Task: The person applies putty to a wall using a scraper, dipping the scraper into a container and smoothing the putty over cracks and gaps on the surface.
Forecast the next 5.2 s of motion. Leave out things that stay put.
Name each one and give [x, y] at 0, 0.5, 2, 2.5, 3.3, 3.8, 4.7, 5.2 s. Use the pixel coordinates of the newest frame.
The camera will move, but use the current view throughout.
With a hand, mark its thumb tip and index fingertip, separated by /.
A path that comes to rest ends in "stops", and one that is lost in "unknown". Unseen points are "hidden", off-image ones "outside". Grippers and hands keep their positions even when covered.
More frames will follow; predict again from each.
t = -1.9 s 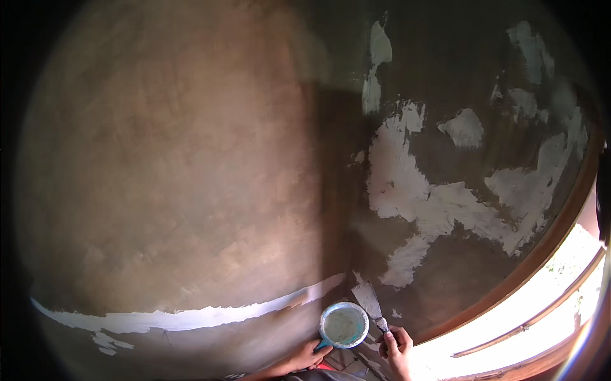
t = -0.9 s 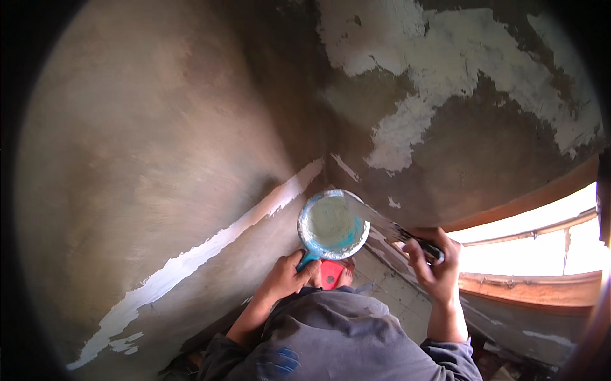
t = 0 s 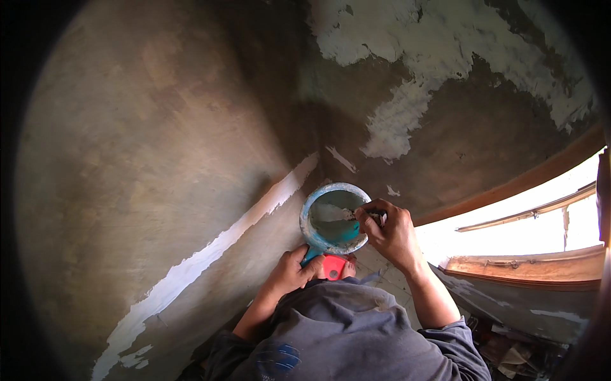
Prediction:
blue plastic dipper of putty: [335, 219] [327, 209] [316, 232] [318, 230] [318, 232] [320, 235] [320, 234] [324, 232]
metal putty scraper with dark handle: [347, 214] [364, 211] [246, 9] [236, 18] [227, 11] [202, 42] [224, 40] [243, 38]
left hand: [324, 259]/[316, 260] [317, 249]/[314, 255] [308, 264]/[308, 272] [308, 261]/[308, 268] [308, 263]/[309, 269] stops
right hand: [361, 216]/[362, 211] [403, 206]/[394, 212] [256, 63]/[259, 25] [238, 77]/[245, 36] [229, 68]/[235, 21] [206, 103]/[208, 55] [222, 98]/[232, 56] [242, 89]/[254, 52]

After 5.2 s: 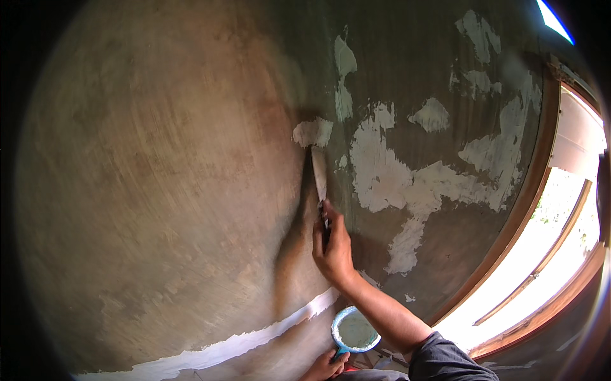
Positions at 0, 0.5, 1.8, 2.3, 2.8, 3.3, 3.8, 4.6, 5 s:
metal putty scraper with dark handle: [322, 193] [333, 174] [377, 323] [372, 320] [385, 318] [354, 224] [300, 180] [291, 181] [281, 187]
right hand: [319, 225]/[328, 204] [322, 204]/[334, 186] [390, 329]/[390, 326] [384, 320]/[383, 320] [405, 312]/[403, 320] [365, 252]/[362, 235] [302, 218]/[307, 193] [291, 221]/[297, 196] [281, 226]/[287, 198]

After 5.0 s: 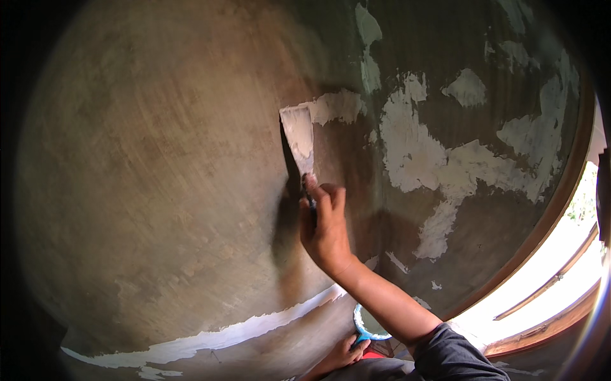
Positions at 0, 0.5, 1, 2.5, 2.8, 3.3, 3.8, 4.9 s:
blue plastic dipper of putty: [370, 325] [373, 329] [373, 327] [379, 322] [382, 316] stops
metal putty scraper with dark handle: [305, 164] [294, 185] [320, 170] [309, 171] [344, 143] [353, 148] [366, 154] [350, 172]
right hand: [306, 205]/[311, 176] [295, 225]/[299, 198] [315, 209]/[324, 182] [313, 215]/[317, 188] [344, 182]/[351, 156] [352, 186]/[361, 160] [362, 190]/[370, 170] [346, 203]/[356, 182]

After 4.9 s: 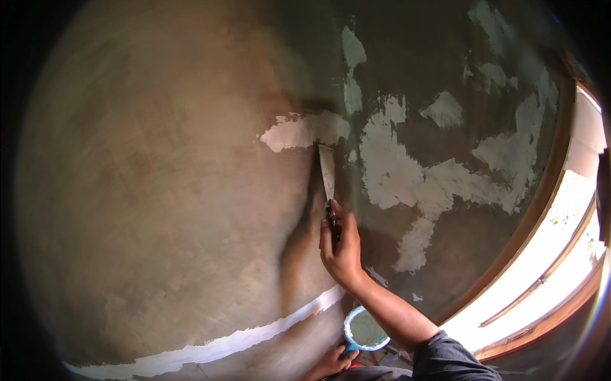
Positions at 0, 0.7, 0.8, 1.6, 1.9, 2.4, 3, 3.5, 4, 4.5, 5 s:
blue plastic dipper of putty: [367, 330] [364, 329] [362, 331] [360, 337] [361, 341] [353, 322] hidden hidden hidden hidden hidden
metal putty scraper with dark handle: [329, 190] [274, 202] [274, 213] [254, 220] [242, 220] [260, 211] [275, 201] [280, 199] [349, 258] [448, 292] [430, 284]
left hand: [354, 351]/[351, 357] [353, 351]/[352, 352] [353, 351]/[352, 352] [356, 352]/[352, 352] [355, 354]/[352, 352] [355, 349]/[356, 349] [357, 343]/[358, 345] [361, 342]/[361, 345] [364, 339]/[363, 343] [376, 334]/[376, 337] [379, 336]/[380, 336]
right hand: [325, 220]/[335, 200] [276, 238]/[278, 213] [276, 243]/[278, 219] [262, 252]/[262, 227] [248, 255]/[246, 231] [259, 249]/[263, 224] [274, 239]/[279, 216] [280, 235]/[286, 214] [357, 290]/[357, 268] [433, 316]/[438, 307] [423, 303]/[426, 294]

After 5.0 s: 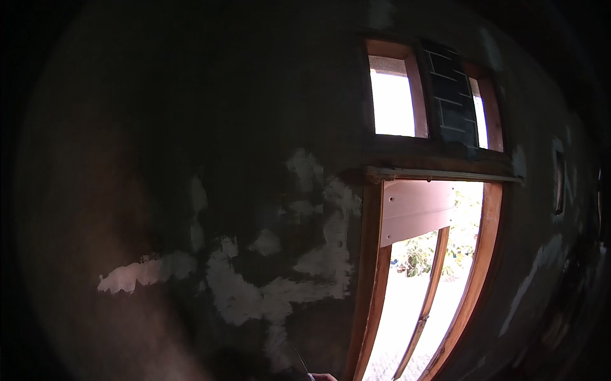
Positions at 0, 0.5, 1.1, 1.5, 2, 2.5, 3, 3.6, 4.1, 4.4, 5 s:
metal putty scraper with dark handle: [307, 370] [282, 372] [248, 380] [237, 376] [239, 374] [244, 373] [250, 378] [278, 374] outside outside outside
right hand: outside/[309, 377] outside/[292, 379] outside outside/[261, 379] outside/[264, 377] [277, 380]/[270, 375] outside/[275, 380] [301, 378]/[298, 374] outside outside outside

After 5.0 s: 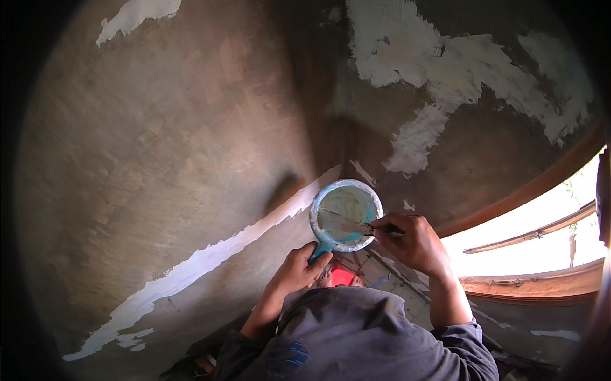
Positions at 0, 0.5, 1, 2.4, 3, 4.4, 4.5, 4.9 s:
blue plastic dipper of putty: [346, 216] [346, 214] [342, 209] [343, 226] [344, 230] [348, 233] stops
metal putty scraper with dark handle: [361, 228] [359, 222] [369, 217] [290, 45] [346, 30] [338, 66] [338, 52] [334, 69]
left hand: [330, 256]/[320, 262] [330, 251]/[320, 258] [330, 247]/[326, 253] [329, 258]/[330, 266] [329, 260]/[330, 270] stops
right hand: [379, 234]/[378, 225] [379, 228]/[378, 220] [399, 222]/[395, 224] [311, 100]/[313, 55] [352, 64]/[359, 46] [338, 92]/[344, 73] [336, 81]/[344, 62] [331, 97]/[341, 79]

